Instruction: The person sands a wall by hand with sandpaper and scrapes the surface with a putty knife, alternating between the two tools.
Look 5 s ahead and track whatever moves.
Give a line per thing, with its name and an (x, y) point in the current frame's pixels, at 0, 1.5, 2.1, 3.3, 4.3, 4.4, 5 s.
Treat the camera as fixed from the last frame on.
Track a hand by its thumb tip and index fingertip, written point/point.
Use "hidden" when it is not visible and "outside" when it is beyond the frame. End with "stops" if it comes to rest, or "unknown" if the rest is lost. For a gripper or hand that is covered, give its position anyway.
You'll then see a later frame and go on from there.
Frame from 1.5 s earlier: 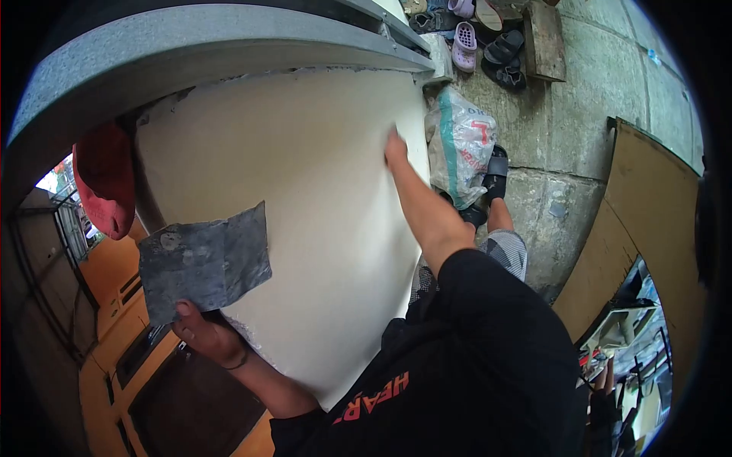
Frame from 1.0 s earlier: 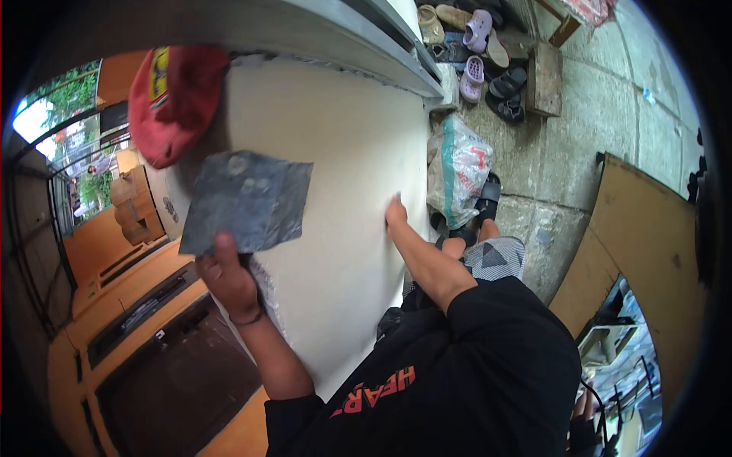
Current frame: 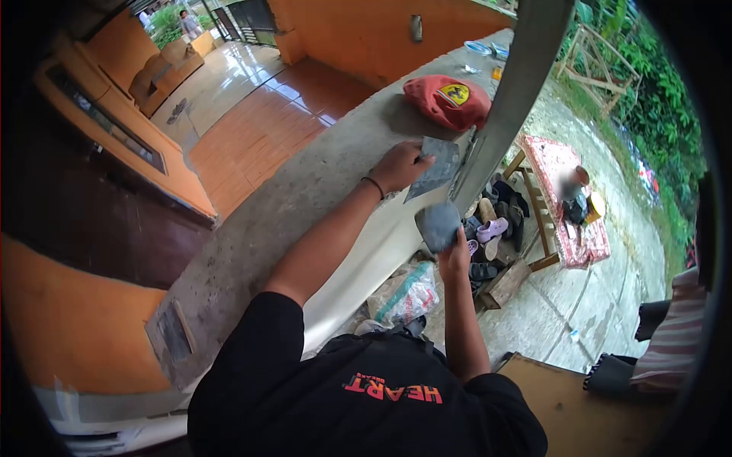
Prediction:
larger dark gray sandpaper sheet: (433, 167) (307, 371) (302, 366) (393, 307) (407, 222) (387, 246) (348, 271)
smaller gray sandpaper piece with tan backing: (438, 226) (295, 353) (296, 347) (207, 361) (258, 302) stops
left hand: (437, 159)/(431, 155) (304, 369)/(305, 344) (294, 369)/(290, 350) (218, 375)/(212, 367) (267, 322)/(265, 297) stops
right hand: (464, 229)/(451, 220) (321, 369)/(316, 365) (315, 359)/(311, 354) (396, 319)/(431, 305) (393, 228)/(392, 232) (374, 251)/(368, 255) (337, 282)/(347, 273)

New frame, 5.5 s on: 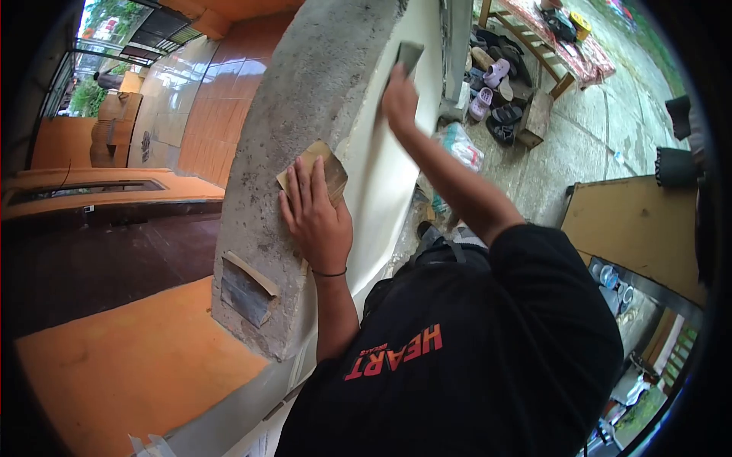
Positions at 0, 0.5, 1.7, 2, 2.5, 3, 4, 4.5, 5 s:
larger dark gray sandpaper sheet: (406, 61) (406, 29) outside (411, 70) (418, 55) outside outside outside (424, 39)
smaller gray sandpaper piece with tan backing: (315, 174) (309, 176) (299, 172) (297, 171) (295, 169) stops
left hand: (335, 196)/(317, 159) (330, 199)/(313, 160) (319, 182)/(295, 154) unknown
right hand: (402, 74)/(397, 79) (404, 38)/(399, 39) outside (410, 67)/(411, 61) (419, 53)/(419, 45) outside outside outside (421, 30)/(416, 36)

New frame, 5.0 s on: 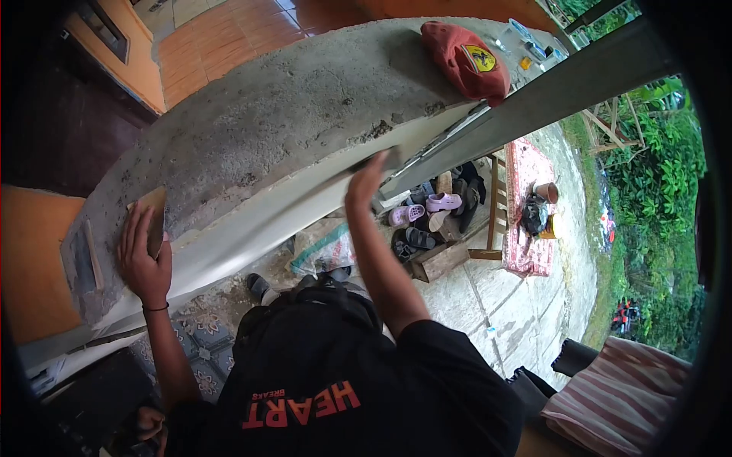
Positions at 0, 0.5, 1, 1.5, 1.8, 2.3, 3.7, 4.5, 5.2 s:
larger dark gray sandpaper sheet: (382, 161) (348, 184) (360, 184) (404, 154) (390, 161) (347, 187) (239, 233) (195, 276) (201, 274)
smaller gray sandpaper piece with tan backing: (149, 218) (148, 218) (149, 218) (150, 218) (150, 217) (152, 219) (162, 312) (158, 308) (164, 307)
left hand: (161, 237)/(151, 206) (161, 237)/(150, 206) (161, 237)/(152, 206) (159, 238)/(148, 208) (161, 236)/(151, 205) (160, 232)/(151, 210) (162, 311)/(162, 304) (152, 306)/(156, 297) (157, 304)/(164, 297)
right hand: (385, 153)/(383, 149) (362, 171)/(369, 163) (375, 165)/(373, 165) (418, 144)/(405, 140) (398, 154)/(391, 152) (364, 169)/(354, 160) (242, 226)/(234, 212) (191, 277)/(190, 263) (198, 275)/(197, 261)

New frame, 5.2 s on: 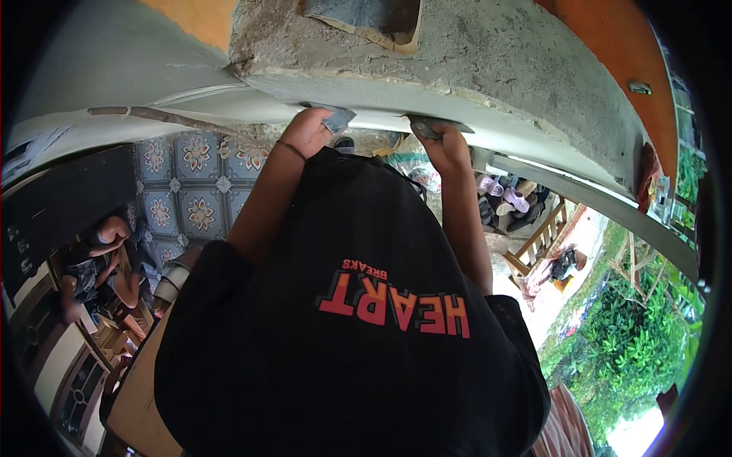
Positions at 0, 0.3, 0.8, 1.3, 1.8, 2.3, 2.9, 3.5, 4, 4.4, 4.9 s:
larger dark gray sandpaper sheet: (436, 126) (456, 132) (452, 131) (447, 126) (436, 124) (453, 122) (426, 120) (466, 127) (447, 127) (446, 129) (456, 134)
smaller gray sandpaper piece with tan backing: (333, 118) (338, 116) (329, 111) (321, 108) (333, 112) (331, 105) (334, 109) (304, 106) (296, 109) (309, 112) (342, 115)
left hand: (330, 109)/(341, 107) (334, 107)/(349, 103) (324, 105)/(337, 95) (305, 99)/(318, 91) (327, 104)/(340, 95) (319, 95)/(337, 90) (317, 97)/(334, 91) (288, 97)/(308, 86) (283, 100)/(295, 90) (302, 106)/(310, 97) (340, 109)/(350, 98)
right hand: (439, 126)/(434, 110) (456, 136)/(445, 117) (455, 134)/(440, 115) (449, 127)/(434, 105) (437, 123)/(428, 105) (462, 123)/(442, 108) (440, 116)/(423, 100) (475, 124)/(452, 103) (451, 127)/(439, 110) (449, 127)/(438, 113) (460, 137)/(452, 120)

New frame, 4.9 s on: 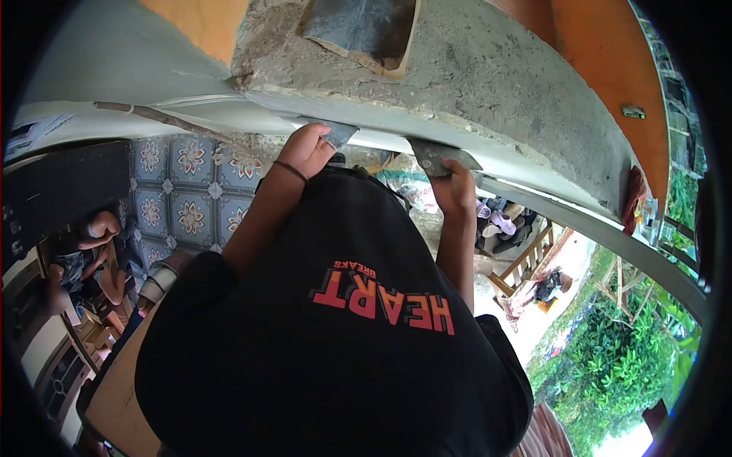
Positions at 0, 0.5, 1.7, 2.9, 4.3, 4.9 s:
larger dark gray sandpaper sheet: (440, 157) (473, 163) (517, 179) (535, 188) (493, 167) (425, 146)
smaller gray sandpaper piece with tan backing: (333, 133) (369, 138) (445, 158) (459, 158) (355, 136) (299, 126)
left hand: (331, 127)/(342, 116) (368, 128)/(375, 121) (451, 149)/(454, 138) (462, 152)/(464, 141) (356, 130)/(355, 116) (295, 117)/(296, 105)
right hand: (445, 159)/(438, 142) (475, 162)/(468, 148) (526, 179)/(518, 165) (546, 188)/(539, 175) (502, 168)/(488, 151) (441, 145)/(427, 130)

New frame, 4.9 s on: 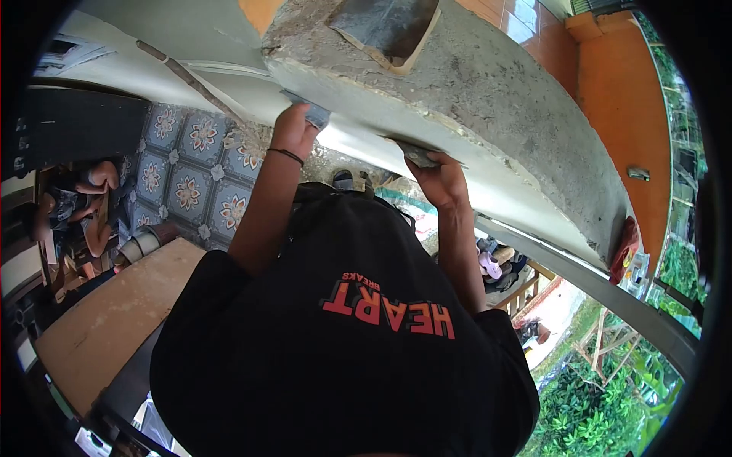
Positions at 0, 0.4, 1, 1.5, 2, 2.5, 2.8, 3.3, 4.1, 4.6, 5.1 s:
larger dark gray sandpaper sheet: (421, 153) (473, 179) (480, 188) (501, 199) (521, 217) (528, 225) (546, 236) (534, 230) (520, 222) (528, 225) (532, 230)
smaller gray sandpaper piece with tan backing: (310, 111) (307, 111) (308, 109) (383, 140) (443, 169) (485, 193) (502, 203) (537, 217) (546, 218) stops
left hand: (308, 101)/(312, 93) (304, 101)/(308, 94) (306, 102)/(308, 95) (381, 135)/(384, 129) (443, 163)/(443, 157) (487, 187)/(487, 180) (506, 199)/(505, 192) (542, 214)/(537, 207) (551, 215)/(544, 208) stops
right hand: (436, 154)/(426, 140) (481, 177)/(474, 165) (491, 188)/(485, 179) (511, 198)/(502, 183) (531, 217)/(525, 205) (538, 225)/(532, 214) (554, 235)/(550, 224) (540, 231)/(537, 224) (526, 219)/(525, 212) (533, 226)/(533, 218) (537, 231)/(538, 222)

